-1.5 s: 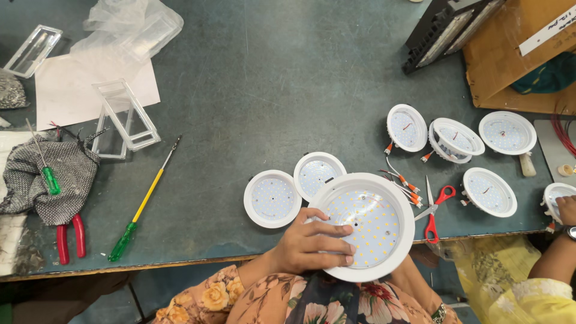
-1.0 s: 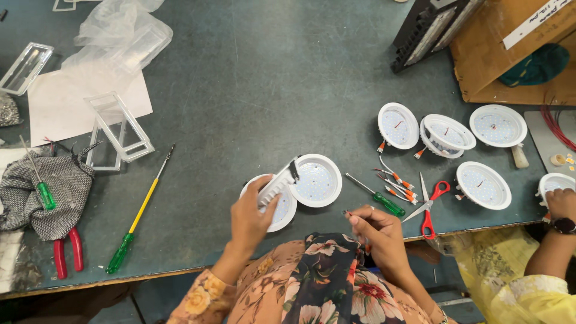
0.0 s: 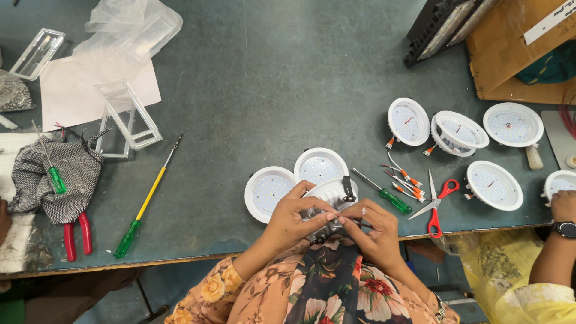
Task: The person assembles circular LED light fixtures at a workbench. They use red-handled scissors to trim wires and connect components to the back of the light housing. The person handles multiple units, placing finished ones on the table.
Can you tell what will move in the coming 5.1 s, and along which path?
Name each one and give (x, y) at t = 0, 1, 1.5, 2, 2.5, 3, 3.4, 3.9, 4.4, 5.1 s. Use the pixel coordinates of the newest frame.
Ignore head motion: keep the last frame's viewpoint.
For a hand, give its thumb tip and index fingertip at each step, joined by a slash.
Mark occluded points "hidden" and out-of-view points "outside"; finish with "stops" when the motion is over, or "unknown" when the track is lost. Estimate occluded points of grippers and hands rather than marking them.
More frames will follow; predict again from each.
round white LED light fixture: (328, 207) (337, 191) (342, 197) (340, 196) (338, 191) (327, 200) (330, 203) (334, 204) (325, 200) (329, 197)
short white wire with orange connector: (347, 220) (370, 242) (374, 243) (372, 246) (355, 214) (353, 226) (352, 228) (367, 245) (354, 221) (370, 245)
left hand: (330, 219)/(330, 212) (324, 213)/(316, 190) (328, 221)/(324, 200) (329, 221)/(327, 199) (326, 215)/(319, 194) (320, 214)/(328, 205) (330, 226)/(332, 215) (334, 231)/(331, 220) (322, 210)/(322, 199) (321, 213)/(322, 202)
right hand: (343, 220)/(343, 216) (353, 212)/(348, 213) (353, 215)/(350, 216) (355, 213)/(350, 212) (348, 210)/(347, 208) (349, 219)/(347, 220) (345, 224)/(342, 229) (344, 224)/(339, 231) (355, 219)/(350, 217) (348, 213)/(344, 214)

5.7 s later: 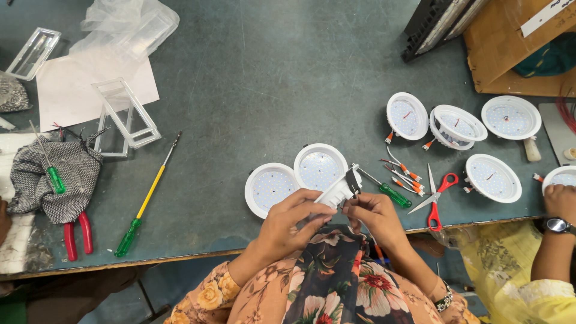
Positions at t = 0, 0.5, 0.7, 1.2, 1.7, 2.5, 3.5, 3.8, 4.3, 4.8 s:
round white LED light fixture: (335, 193) (335, 190) (336, 190) (336, 188) (353, 200) (332, 193) (323, 191) stops
short white wire with orange connector: (374, 243) (351, 211) (353, 211) (350, 209) hidden hidden (339, 202) (340, 203) (342, 209) (338, 203)
left hand: (325, 221)/(331, 210) (323, 217)/(329, 206) (323, 218)/(328, 206) (323, 217)/(328, 206) (333, 235)/(344, 230) (331, 226)/(331, 200) (323, 216)/(317, 193) stops
right hand: (348, 210)/(345, 213) (349, 208)/(349, 209) (349, 208)/(348, 208) (345, 208)/(348, 206) (358, 219)/(366, 203) (345, 208)/(350, 200) (342, 208)/(343, 206) stops

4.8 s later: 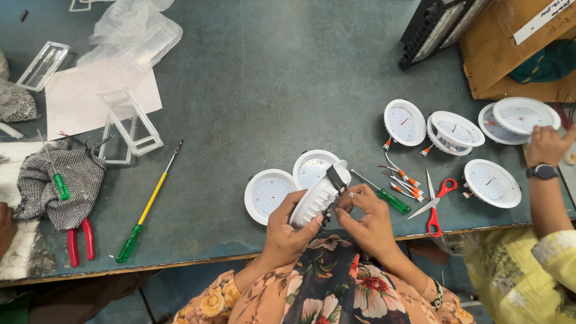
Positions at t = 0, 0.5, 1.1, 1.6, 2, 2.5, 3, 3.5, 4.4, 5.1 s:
round white LED light fixture: (320, 195) (326, 198) (326, 196) (348, 214) (348, 213) (345, 211) (334, 191) (333, 188) (351, 216) (338, 187)
short white wire with orange connector: (337, 208) hidden hidden hidden hidden hidden (358, 236) (352, 209) hidden hidden
left hand: (320, 218)/(315, 196) (322, 226)/(322, 201) (321, 226)/(322, 202) (338, 252)/(350, 246) (338, 251)/(350, 246) (337, 250)/(352, 242) (325, 225)/(326, 201) (324, 219)/(323, 196) (341, 257)/(357, 253) (323, 229)/(328, 203)
right hand: (339, 212)/(342, 210) (341, 211)/(343, 205) (340, 210)/(339, 205) (353, 227)/(367, 202) (345, 222)/(357, 198) (343, 217)/(351, 199) (349, 210)/(348, 209) (341, 202)/(350, 203) (348, 227)/(352, 205) (350, 219)/(353, 208)

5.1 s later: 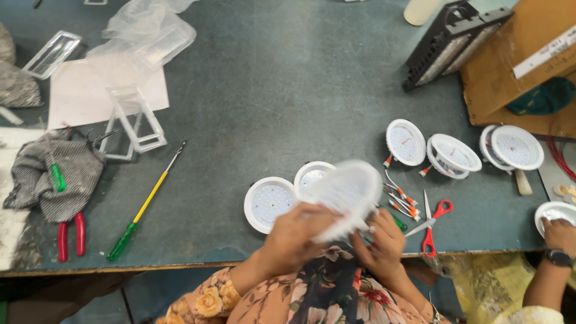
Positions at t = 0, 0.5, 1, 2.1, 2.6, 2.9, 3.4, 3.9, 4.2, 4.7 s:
round white LED light fixture: (344, 200) (288, 186) (293, 187) (322, 199) (326, 200) (335, 202) (353, 227) (346, 225) (342, 226) (341, 225)
short white wire with orange connector: (404, 206) (404, 206) (393, 190) (340, 213) (344, 215) (347, 218) hidden hidden hidden (342, 222)
left hand: (326, 240)/(333, 215) (276, 195)/(268, 182) (283, 198)/(277, 181) (309, 216)/(305, 196) (321, 224)/(314, 201) (326, 233)/(325, 210) (341, 268)/(359, 259) (340, 268)/(360, 259) (340, 266)/(358, 256) (341, 260)/(351, 250)
right hand: (351, 231)/(355, 221) (375, 200)/(377, 197) (385, 187)/(388, 185) (337, 220)/(341, 217) (340, 218)/(344, 217) (340, 220)/(350, 221) (369, 235)/(374, 217) (368, 237)/(370, 222) (366, 242)/(372, 226) (355, 238)/(370, 223)

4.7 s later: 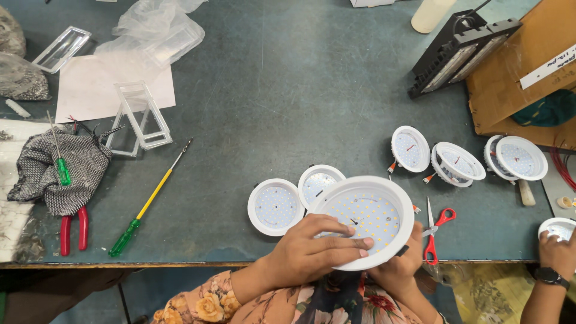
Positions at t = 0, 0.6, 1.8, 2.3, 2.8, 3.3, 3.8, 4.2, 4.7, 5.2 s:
round white LED light fixture: (360, 222) (372, 208) (417, 212) (480, 233) (492, 208) (483, 207) stops
short white wire with orange connector: (355, 222) (358, 214) (398, 250) (450, 244) (459, 224) stops
short white wire with orange connector: (411, 216) (411, 216) (411, 216) (411, 216) (411, 216) (400, 204) (374, 217) (370, 224) (347, 224) (352, 220)
left hand: (350, 261)/(361, 251) (345, 246)/(359, 225) (366, 229)/(376, 229) (341, 224)/(346, 201) (327, 226)/(330, 203) (331, 227)/(333, 205) (365, 209)/(363, 201) (365, 211)/(363, 208) (340, 220)/(338, 222) (311, 212)/(317, 199)
right hand: (362, 241)/(379, 226) (369, 234)/(364, 228) (412, 247)/(388, 230) (474, 242)/(469, 236) (447, 216)/(466, 218) (389, 200)/(393, 199) (374, 209)/(370, 208) (369, 218)/(362, 220) (348, 226)/(350, 221) (356, 196)/(351, 197)

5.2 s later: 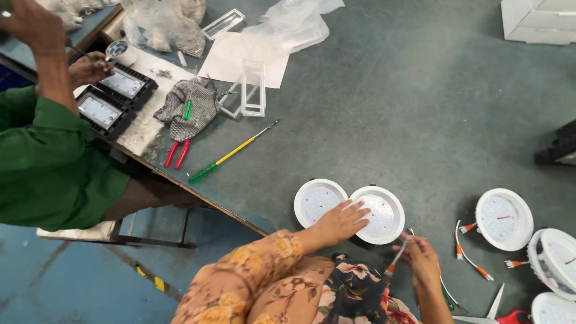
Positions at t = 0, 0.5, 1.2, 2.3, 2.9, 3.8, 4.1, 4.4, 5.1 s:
round white LED light fixture: (375, 214) (375, 215) (386, 229) (420, 259) (418, 254) (410, 243) (411, 247) (415, 253) (416, 259)
short white wire with orange connector: (396, 258) (422, 250) (408, 299) (390, 312) (390, 312) (389, 308) (386, 308) (385, 312) (382, 316)
left hand: (354, 230)/(366, 221) (365, 213)/(365, 205) (377, 244)/(375, 232) (394, 288)/(399, 283) (390, 290)/(391, 280) (383, 275)/(388, 268) (381, 280)/(384, 273) (383, 284)/(384, 279) (382, 286)/(382, 286)
right hand: (410, 237)/(406, 236) (415, 248)/(411, 244) (406, 251)/(412, 249) (429, 255)/(404, 241) (427, 263)/(412, 236) (410, 265)/(413, 244) (409, 266)/(427, 249) (411, 258)/(398, 240) (414, 264)/(411, 243)

